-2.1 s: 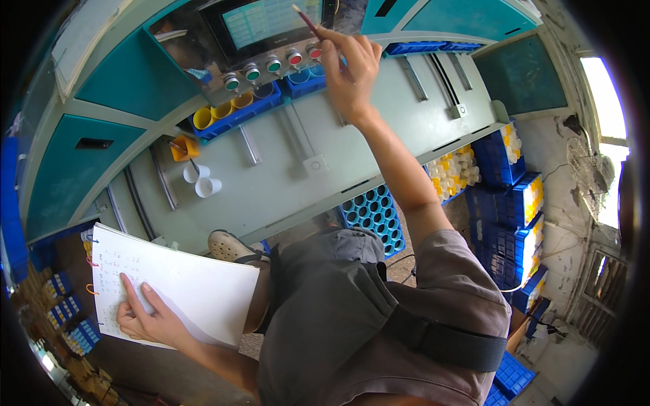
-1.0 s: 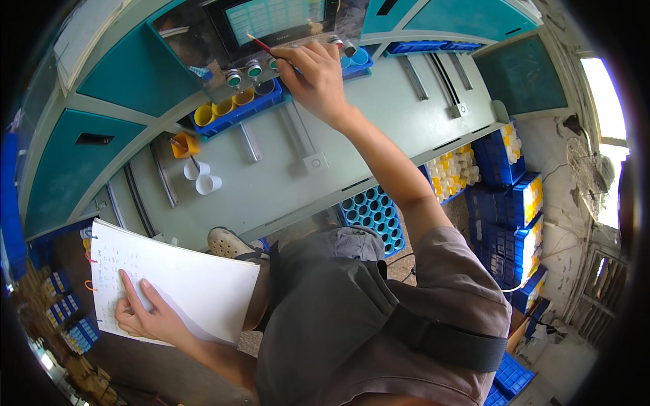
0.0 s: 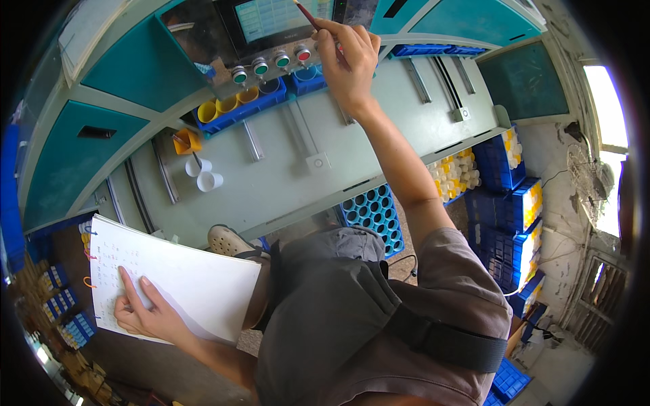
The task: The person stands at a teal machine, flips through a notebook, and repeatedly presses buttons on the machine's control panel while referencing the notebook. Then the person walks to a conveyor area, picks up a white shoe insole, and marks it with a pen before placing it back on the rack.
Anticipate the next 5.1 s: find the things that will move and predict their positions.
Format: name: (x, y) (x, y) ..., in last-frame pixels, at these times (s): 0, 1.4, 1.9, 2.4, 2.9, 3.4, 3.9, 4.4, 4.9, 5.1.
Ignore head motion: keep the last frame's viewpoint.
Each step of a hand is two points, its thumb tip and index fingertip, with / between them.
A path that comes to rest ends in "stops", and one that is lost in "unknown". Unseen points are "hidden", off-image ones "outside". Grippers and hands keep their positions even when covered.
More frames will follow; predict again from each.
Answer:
thin dark red stylus: (311, 19) (279, 51) (274, 52) (302, 20) (294, 38) (305, 41) (294, 48) (318, 20) (325, 27) (315, 34)
left hand: (141, 279)/(121, 270) (141, 281)/(121, 271) (140, 280)/(121, 270) (140, 280)/(121, 271) (134, 289)/(106, 294) (121, 316)/(108, 330) (124, 316)/(110, 334) (129, 319)/(110, 334) (124, 322)/(111, 333) (123, 322)/(110, 333)
right hand: (318, 34)/(316, 27) (294, 63)/(289, 58) (285, 67)/(285, 62) (314, 36)/(310, 27) (307, 48)/(300, 43) (316, 50)/(309, 44) (307, 58)/(302, 56) (327, 36)/(325, 28) (335, 40)/(332, 35) (326, 44)/(323, 39)

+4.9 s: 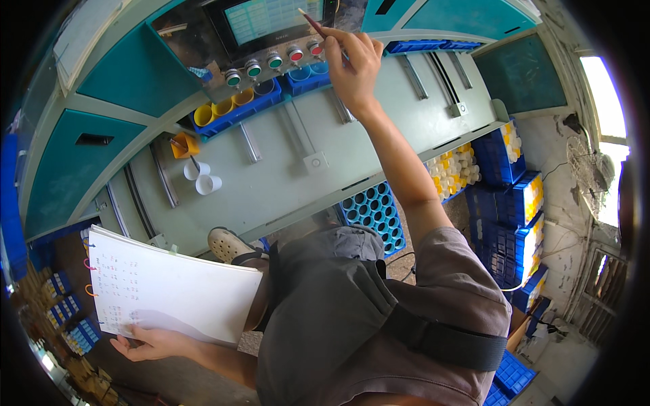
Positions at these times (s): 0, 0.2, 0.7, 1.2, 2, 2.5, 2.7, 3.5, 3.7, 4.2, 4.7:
thin dark red stylus: (316, 26) (307, 34) (317, 36) (301, 43) (321, 17) (323, 13) (330, 32) (314, 41) (312, 34) (299, 30) (318, 29)
left hand: (127, 327)/(114, 338) (126, 327)/(113, 338) (126, 325)/(114, 338) (126, 324)/(113, 337) (135, 323)/(114, 337) (134, 322)/(112, 336) (134, 323)/(112, 337) (139, 318)/(116, 335) (141, 319)/(130, 326) (143, 321)/(149, 310) (135, 327)/(140, 309)
right hand: (327, 39)/(323, 34) (318, 43)/(314, 39) (328, 46)/(324, 41) (314, 53)/(309, 49) (335, 30)/(330, 23) (336, 27)/(329, 20) (344, 40)/(336, 35) (324, 52)/(322, 49) (322, 47)/(321, 43) (314, 39)/(307, 32) (330, 41)/(327, 36)

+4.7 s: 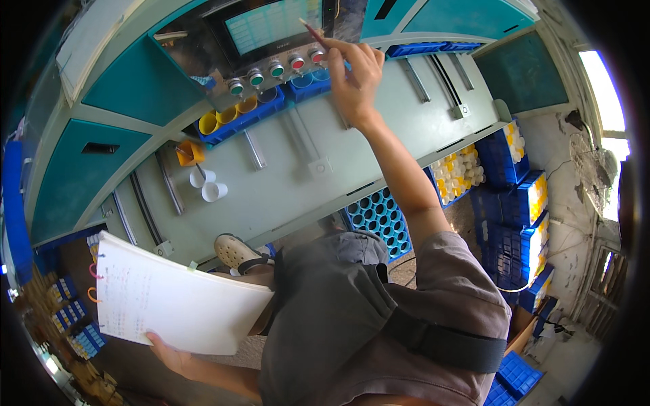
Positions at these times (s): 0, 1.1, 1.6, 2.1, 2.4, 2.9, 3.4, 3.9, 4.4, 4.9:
white ring-bound notebook: (178, 301) (67, 58) (69, 57) (70, 49) (49, 87) (168, 327) (270, 389) outside outside outside
thin dark red stylus: (318, 38) (346, 86) hidden hidden hidden hidden hidden hidden hidden hidden
multicolour pen with green and yellow top: hidden outside outside outside outside outside (235, 328) (262, 390) outside outside
left hand: (143, 331)/(147, 314) (57, 159)/(68, 153) (40, 97)/(42, 102) (49, 70)/(48, 80) (43, 115)/(39, 121) (214, 356)/(197, 350) outside/(294, 403) outside outside outside
right hand: (330, 49)/(327, 44) (349, 98)/(348, 85) (607, 187)/(604, 177) unknown

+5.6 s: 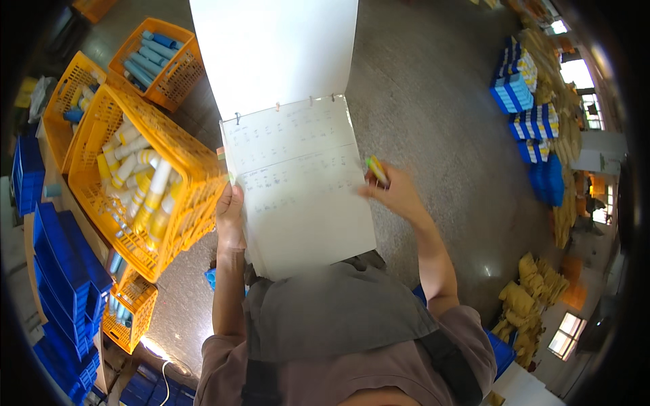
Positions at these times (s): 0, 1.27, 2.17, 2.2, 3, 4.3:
white ring-bound notebook: (299, 186) outside outside outside hidden hidden
multicolour pen with green and yellow top: (378, 173) outside hidden hidden hidden hidden
left hand: (233, 185)/(244, 172) outside outside outside unknown
right hand: (357, 185)/(370, 178) outside unknown

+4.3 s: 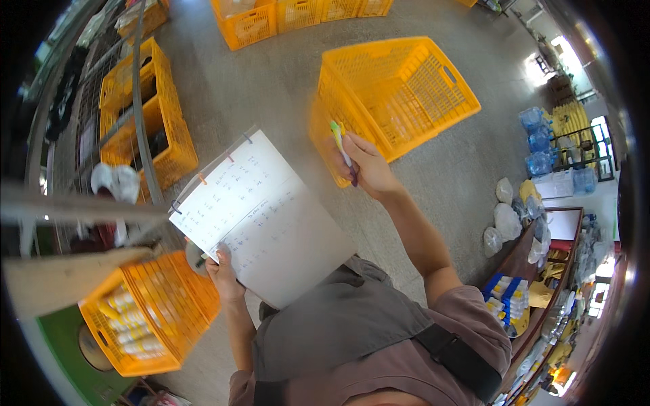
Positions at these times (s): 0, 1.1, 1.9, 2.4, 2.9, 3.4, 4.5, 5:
white ring-bound notebook: (264, 218) outside outside outside outside outside outside outside
multicolour pen with green and yellow top: (343, 150) outside outside outside outside outside outside outside
left hand: (219, 249)/(222, 240) outside/(193, 4) outside outside outside outside outside outside
right hand: (343, 135)/(323, 146) outside outside outside outside outside outside outside

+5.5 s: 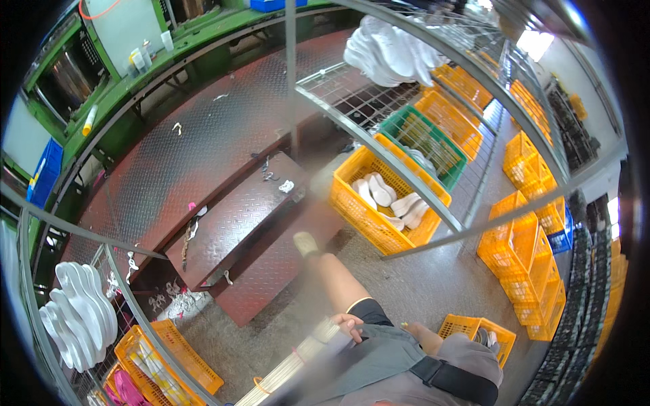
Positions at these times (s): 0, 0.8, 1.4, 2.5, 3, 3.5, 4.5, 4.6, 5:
white ring-bound notebook: (295, 365) (149, 182) (155, 31) outside outside outside outside outside outside
multicolour pen with green and yellow top: (405, 326) (210, 38) (257, 14) outside outside outside outside outside outside
left hand: (351, 319)/(357, 322) (218, 120)/(233, 127) (211, 15)/(215, 26) outside outside outside outside outside outside
right hand: (397, 331)/(403, 329) (205, 40)/(203, 47) (251, 11)/(247, 19) outside outside outside outside outside outside

